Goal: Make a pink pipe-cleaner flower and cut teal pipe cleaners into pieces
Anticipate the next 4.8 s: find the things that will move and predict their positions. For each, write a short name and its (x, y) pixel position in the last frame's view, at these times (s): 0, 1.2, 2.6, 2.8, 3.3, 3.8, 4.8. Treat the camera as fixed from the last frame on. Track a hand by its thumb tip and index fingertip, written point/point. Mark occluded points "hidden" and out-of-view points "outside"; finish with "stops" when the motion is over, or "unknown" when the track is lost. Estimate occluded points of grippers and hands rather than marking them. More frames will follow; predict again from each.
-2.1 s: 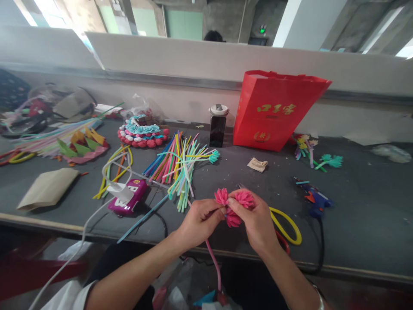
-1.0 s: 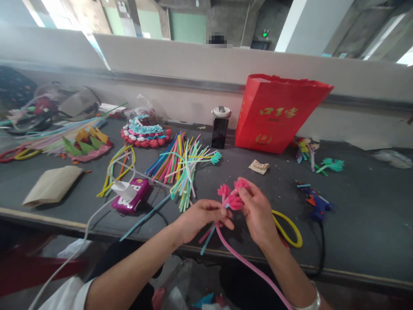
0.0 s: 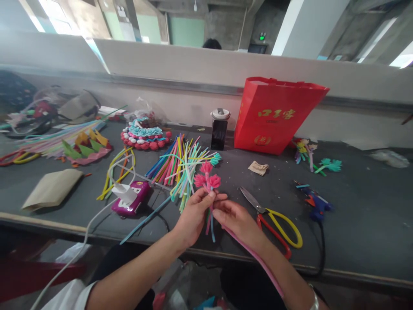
pink pipe-cleaner flower: (209, 189) (211, 196) (203, 214) (201, 224) (202, 236) (212, 215) (203, 239)
left hand: (218, 193)/(215, 196) (219, 216)/(227, 217) (214, 196)/(215, 204) (219, 209)/(219, 215) (224, 230)/(224, 238) (220, 217)/(220, 227) (223, 230)/(224, 240)
right hand: (213, 211)/(210, 209) (224, 221)/(224, 228) (223, 205)/(217, 207) (223, 204)/(223, 209) (222, 210)/(227, 211) (229, 211)/(230, 217) (227, 211)/(230, 214)

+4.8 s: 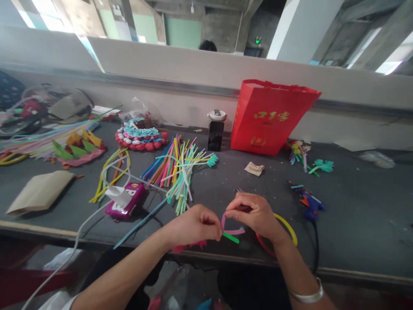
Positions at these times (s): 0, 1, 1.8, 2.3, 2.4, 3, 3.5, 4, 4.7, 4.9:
pink pipe-cleaner flower: (200, 241) (198, 239) (208, 217) (205, 219) (201, 217) (207, 219) (199, 214) (207, 234) (204, 225) (203, 236)
left hand: (220, 232)/(220, 242) (224, 227)/(223, 236) (220, 215)/(222, 222) (215, 217)/(219, 225) (214, 217)/(216, 225) (224, 224)/(227, 228) (217, 215)/(218, 222) (223, 227)/(220, 235) (212, 207)/(214, 213) (219, 225)/(220, 232)
right hand: (224, 212)/(227, 215) (222, 212)/(223, 212) (224, 211)/(224, 215) (228, 209)/(229, 214) (235, 204)/(236, 210) (233, 210)/(230, 219) (226, 219)/(228, 227) (221, 211)/(222, 217) (221, 213)/(223, 221) (222, 212)/(225, 217)

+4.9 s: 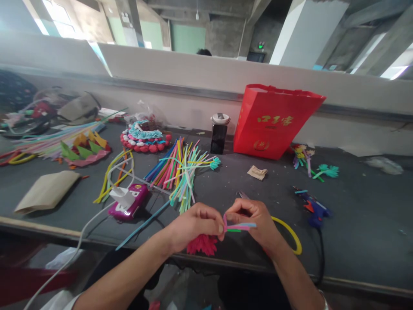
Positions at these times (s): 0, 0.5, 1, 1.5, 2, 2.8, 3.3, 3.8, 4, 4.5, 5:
pink pipe-cleaner flower: (206, 239) (219, 232) (209, 239) (215, 222) (204, 239) (206, 241) (205, 233) (205, 248) (212, 225) (200, 249) (206, 229)
left hand: (222, 229)/(223, 236) (230, 235)/(231, 246) (222, 217)/(224, 227) (221, 224)/(220, 234) (223, 220)/(223, 229) (230, 227)/(226, 239) (224, 214)/(222, 223) (222, 243)/(221, 253) (218, 227)/(217, 237) (223, 234)/(224, 242) (220, 214)/(218, 224)
right hand: (225, 216)/(228, 221) (241, 226)/(240, 232) (228, 222)/(229, 229) (235, 224)/(234, 230) (226, 217)/(226, 224) (228, 221)/(227, 222) (233, 230)/(232, 238) (229, 222)/(229, 226) (235, 226)/(232, 231) (226, 221)/(225, 225) (233, 227)/(229, 233)

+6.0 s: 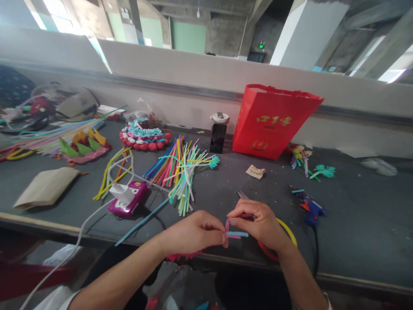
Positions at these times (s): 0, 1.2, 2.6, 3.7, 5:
pink pipe-cleaner flower: (196, 248) (197, 236) (196, 248) (204, 243) (200, 249)
left hand: (227, 237)/(227, 250) (218, 212)/(219, 223) (225, 230)/(225, 237) (221, 211)/(218, 216) (219, 212)/(216, 221)

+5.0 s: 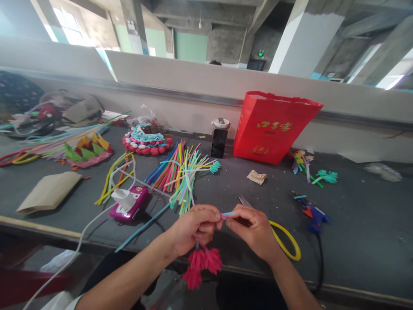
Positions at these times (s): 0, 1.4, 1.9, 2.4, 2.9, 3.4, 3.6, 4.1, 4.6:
pink pipe-cleaner flower: (201, 257) (193, 227) (201, 240) (194, 239) (205, 246) (196, 251) (194, 246) (193, 238) (189, 246)
left hand: (221, 219)/(218, 228) (204, 195)/(205, 205) (214, 210)/(212, 218) (216, 211)/(215, 218) (213, 198)/(212, 207) (217, 217)/(212, 223) (219, 219)/(216, 224) (220, 204)/(218, 215) (225, 212)/(220, 217)
right hand: (226, 221)/(224, 227) (212, 203)/(210, 208) (218, 208)/(218, 212) (223, 209)/(219, 214) (223, 203)/(219, 209) (221, 208)/(222, 212) (222, 208)/(224, 212) (223, 204)/(222, 206) (222, 206)/(222, 209)

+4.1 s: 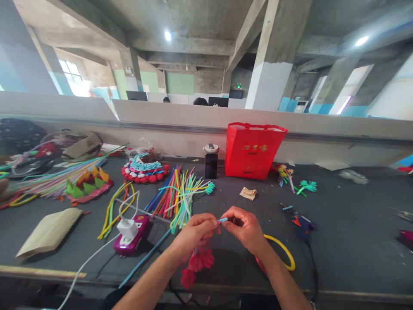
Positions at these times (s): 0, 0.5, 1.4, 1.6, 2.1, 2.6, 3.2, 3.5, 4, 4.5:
pink pipe-cleaner flower: (198, 257) (195, 266) (202, 264) (202, 261) (200, 258) (194, 272) (193, 269) (195, 271) (204, 274) (194, 272)
left hand: (218, 222)/(218, 232) (223, 229)/(220, 235) (214, 218)/(211, 222) (216, 219)/(213, 223) (218, 220)/(216, 226) (222, 230)/(219, 238) (221, 231)/(220, 238) (218, 233)/(217, 242) (216, 222)/(214, 228) (220, 229)/(218, 237)
right hand: (221, 221)/(221, 224) (220, 224)/(221, 227) (221, 224)/(217, 226) (221, 223)/(219, 226) (218, 224)/(218, 227) (221, 226)/(222, 230) (221, 228)/(221, 229) (223, 228)/(223, 233) (223, 227)/(217, 229) (222, 230)/(222, 235)

